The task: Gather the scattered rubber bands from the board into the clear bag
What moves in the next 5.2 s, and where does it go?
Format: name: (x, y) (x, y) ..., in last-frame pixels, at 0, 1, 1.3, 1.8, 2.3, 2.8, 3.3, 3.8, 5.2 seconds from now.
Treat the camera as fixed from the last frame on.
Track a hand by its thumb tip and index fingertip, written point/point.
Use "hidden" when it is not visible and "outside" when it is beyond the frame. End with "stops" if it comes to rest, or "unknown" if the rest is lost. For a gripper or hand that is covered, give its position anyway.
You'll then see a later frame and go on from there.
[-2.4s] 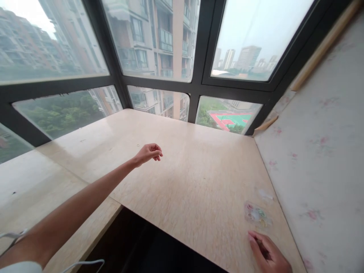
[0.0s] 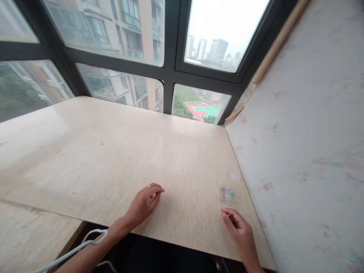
small rubber band: (102, 143) (102, 143) (108, 149) (134, 153) (166, 164) (209, 197) (243, 199) (240, 199) (240, 201)
left hand: (158, 193)/(164, 193) (138, 223)/(137, 224) (139, 226)/(136, 225) (135, 223)/(136, 223) (137, 214)/(141, 216) (141, 202)/(140, 201) stops
right hand: (222, 214)/(220, 212) (102, 149)/(99, 145) (105, 150)/(108, 152) (134, 155)/(137, 158) (165, 164)/(165, 165) (214, 198)/(210, 195) (247, 200)/(244, 199) (243, 201)/(240, 199) (243, 201)/(240, 198)

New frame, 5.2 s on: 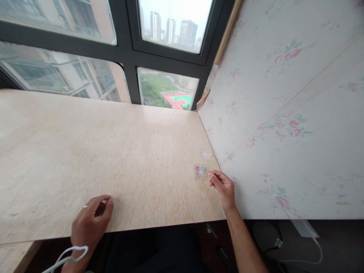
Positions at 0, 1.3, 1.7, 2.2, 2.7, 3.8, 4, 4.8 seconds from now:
clear plastic lid with white label: (206, 155) (206, 155) (206, 155) (206, 155) (206, 155) (210, 153) (200, 167) (204, 173)
left hand: (110, 199)/(109, 198) (112, 198)/(109, 197) (112, 198)/(109, 197) (112, 198)/(109, 197) (111, 198)/(109, 198) (117, 198)/(115, 197) (148, 196)/(146, 187) (199, 185)/(196, 163)
right hand: (211, 175)/(209, 173) (214, 175)/(212, 176) (214, 174)/(213, 176) (213, 174)/(213, 174) (213, 163)/(212, 161) (224, 146)/(204, 143) (214, 153)/(192, 157) (211, 182)/(215, 163)

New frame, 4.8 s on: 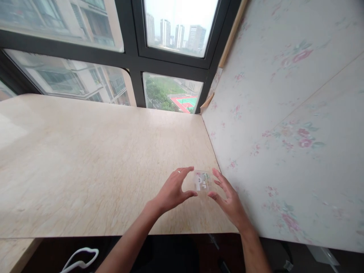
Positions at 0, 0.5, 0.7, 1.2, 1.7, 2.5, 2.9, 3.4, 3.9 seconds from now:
left hand: (197, 194)/(195, 169) (204, 187)/(203, 167) (204, 188)/(202, 168) (203, 188)/(201, 168) (200, 186)/(198, 169) (200, 186)/(200, 172) (200, 187)/(198, 174) (198, 190)/(196, 171) (159, 198)/(165, 195)
right hand: (210, 192)/(215, 170) (210, 185)/(212, 170) (209, 185)/(211, 170) (209, 185)/(210, 170) (209, 184)/(208, 171) (210, 186)/(204, 171) (210, 186)/(201, 171) (197, 188)/(203, 169) (158, 199)/(163, 180)

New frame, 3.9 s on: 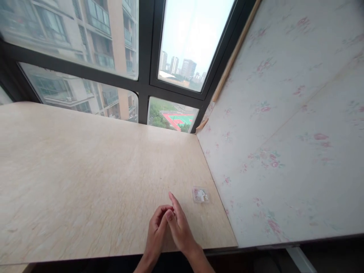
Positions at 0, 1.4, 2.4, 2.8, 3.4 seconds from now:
left hand: (169, 210)/(172, 208) (145, 217)/(152, 212) (160, 216)/(164, 210) stops
right hand: (168, 212)/(170, 194) (139, 215)/(141, 217) unknown

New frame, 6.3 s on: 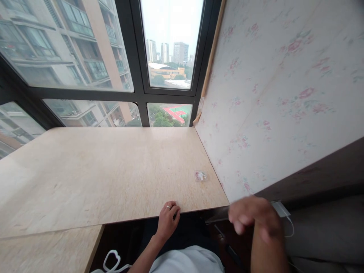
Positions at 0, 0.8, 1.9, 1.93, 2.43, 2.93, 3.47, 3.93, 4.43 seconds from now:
clear plastic box: (201, 177) (198, 175) (168, 189) (169, 188) (166, 189) (168, 193) (167, 196) (148, 191) hidden
clear plastic lid with white label: (201, 176) (198, 174) (170, 187) (170, 187) (168, 187) (171, 192) (179, 190) (199, 182) (206, 183)
bunch of colorful rubber bands: (201, 177) (198, 176) (169, 189) (169, 189) (167, 190) (169, 194) (167, 197) (148, 192) hidden
left hand: (178, 210)/(180, 211) (177, 212)/(180, 213) (165, 191)/(164, 181) (165, 191)/(164, 181) (162, 190)/(164, 181) (164, 194)/(166, 185) (160, 194)/(167, 185) (141, 188)/(149, 182) (115, 173)/(114, 178)
right hand: (234, 218)/(220, 207) (194, 180)/(195, 168) (170, 195)/(168, 180) (170, 195)/(168, 180) (166, 195)/(165, 182) (168, 198)/(165, 188) (176, 189)/(172, 183) (194, 181)/(196, 176) (204, 183)/(206, 179)

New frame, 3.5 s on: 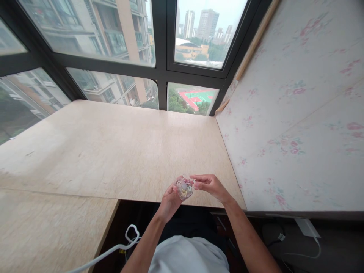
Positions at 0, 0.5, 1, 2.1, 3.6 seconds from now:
clear plastic box: (184, 190) (163, 178) hidden (203, 163) (223, 173)
clear plastic lid with white label: (196, 184) (216, 178) (222, 180) (231, 178) (238, 171)
bunch of colorful rubber bands: (184, 190) (163, 179) hidden (140, 161) (140, 161)
left hand: (177, 186)/(184, 177) (156, 173)/(165, 170) (132, 154)/(130, 158) (206, 167)/(198, 155) (200, 187)/(201, 178)
right hand: (195, 185)/(190, 176) (212, 176)/(213, 171) (221, 181)/(222, 176) (240, 179)/(231, 177) (238, 173)/(239, 168)

